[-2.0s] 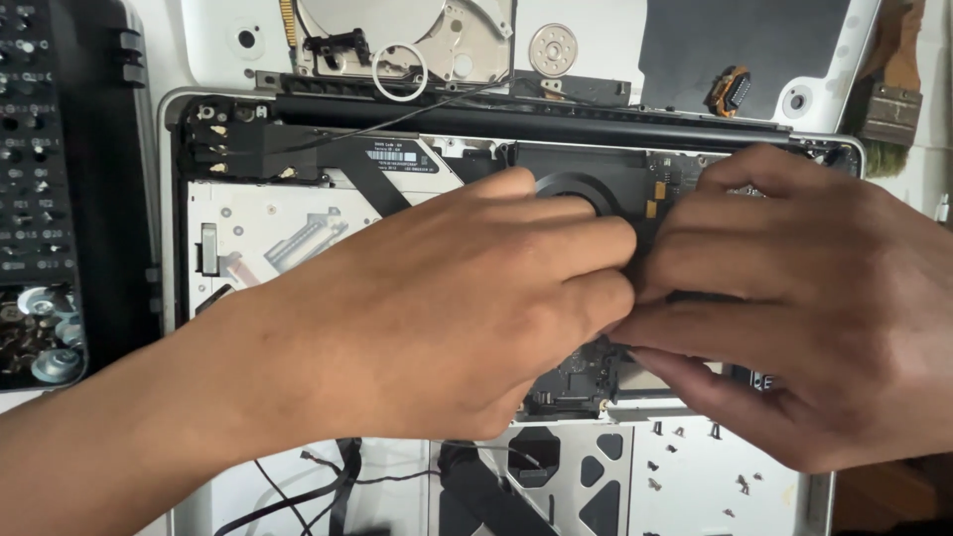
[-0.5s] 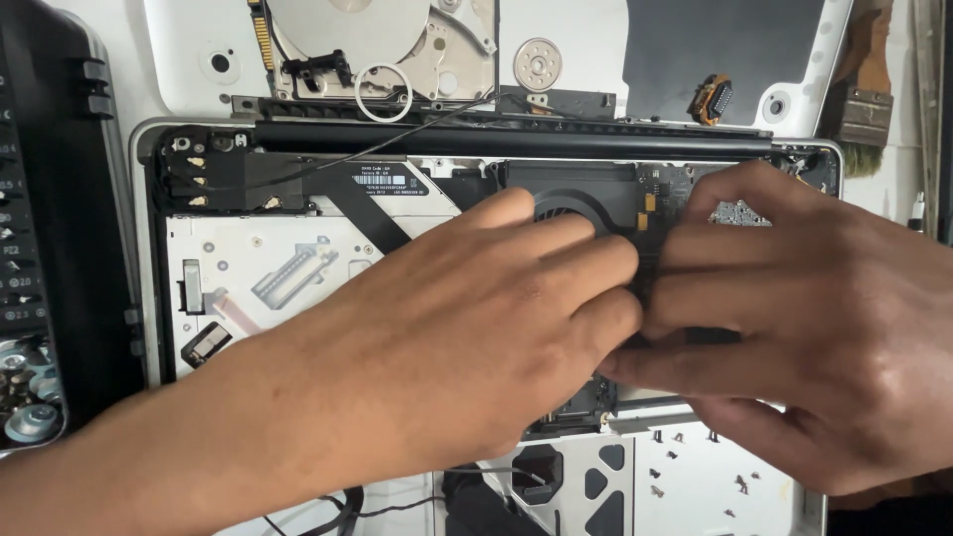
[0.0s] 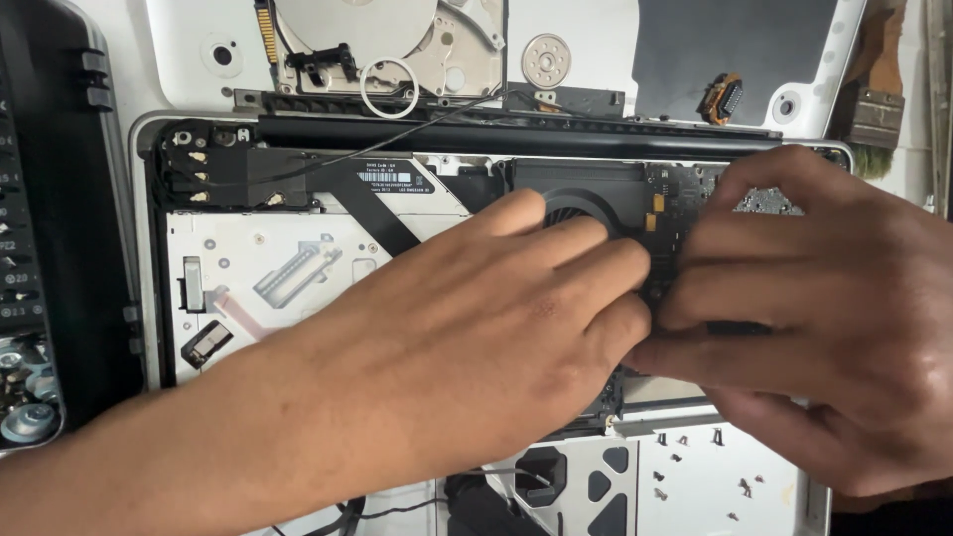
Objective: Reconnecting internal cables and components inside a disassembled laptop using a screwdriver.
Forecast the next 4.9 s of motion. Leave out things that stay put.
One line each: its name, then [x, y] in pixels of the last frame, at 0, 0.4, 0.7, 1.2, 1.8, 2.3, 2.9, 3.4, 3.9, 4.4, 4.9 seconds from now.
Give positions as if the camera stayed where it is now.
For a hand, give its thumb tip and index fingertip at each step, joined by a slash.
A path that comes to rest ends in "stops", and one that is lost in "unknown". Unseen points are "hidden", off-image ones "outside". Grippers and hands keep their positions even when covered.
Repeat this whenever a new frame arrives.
left hand: [592, 321]/[572, 350] [595, 318]/[574, 345] [589, 310]/[572, 342] [594, 314]/[580, 340] [590, 310]/[577, 339] [595, 312]/[572, 350] [580, 309]/[569, 352] [595, 319]/[571, 358] [599, 329]/[605, 341] [560, 318]/[594, 346] [605, 313]/[596, 345]
right hand: [688, 353]/[635, 370] [680, 360]/[636, 376] [675, 360]/[641, 377] [674, 358]/[635, 385] [678, 353]/[633, 384] [687, 362]/[628, 382] [683, 361]/[627, 384] [694, 374]/[628, 384] [706, 322]/[671, 353] [707, 285]/[688, 312] [697, 295]/[682, 316]

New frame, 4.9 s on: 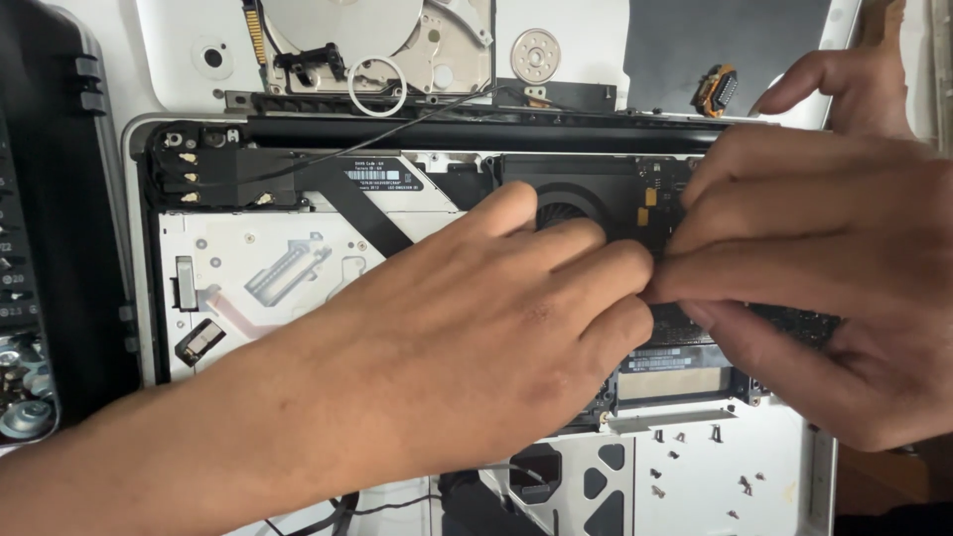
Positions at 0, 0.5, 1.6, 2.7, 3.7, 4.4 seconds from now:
left hand: [591, 307]/[582, 339] [554, 320]/[564, 351] [593, 313]/[541, 359] [569, 321]/[588, 322] [554, 317]/[556, 352] [529, 342]/[604, 328]
right hand: [680, 287]/[667, 309] [679, 339]/[635, 358] [655, 381]/[613, 378] [704, 369]/[624, 367] [640, 378]/[612, 366] [718, 340]/[647, 331]

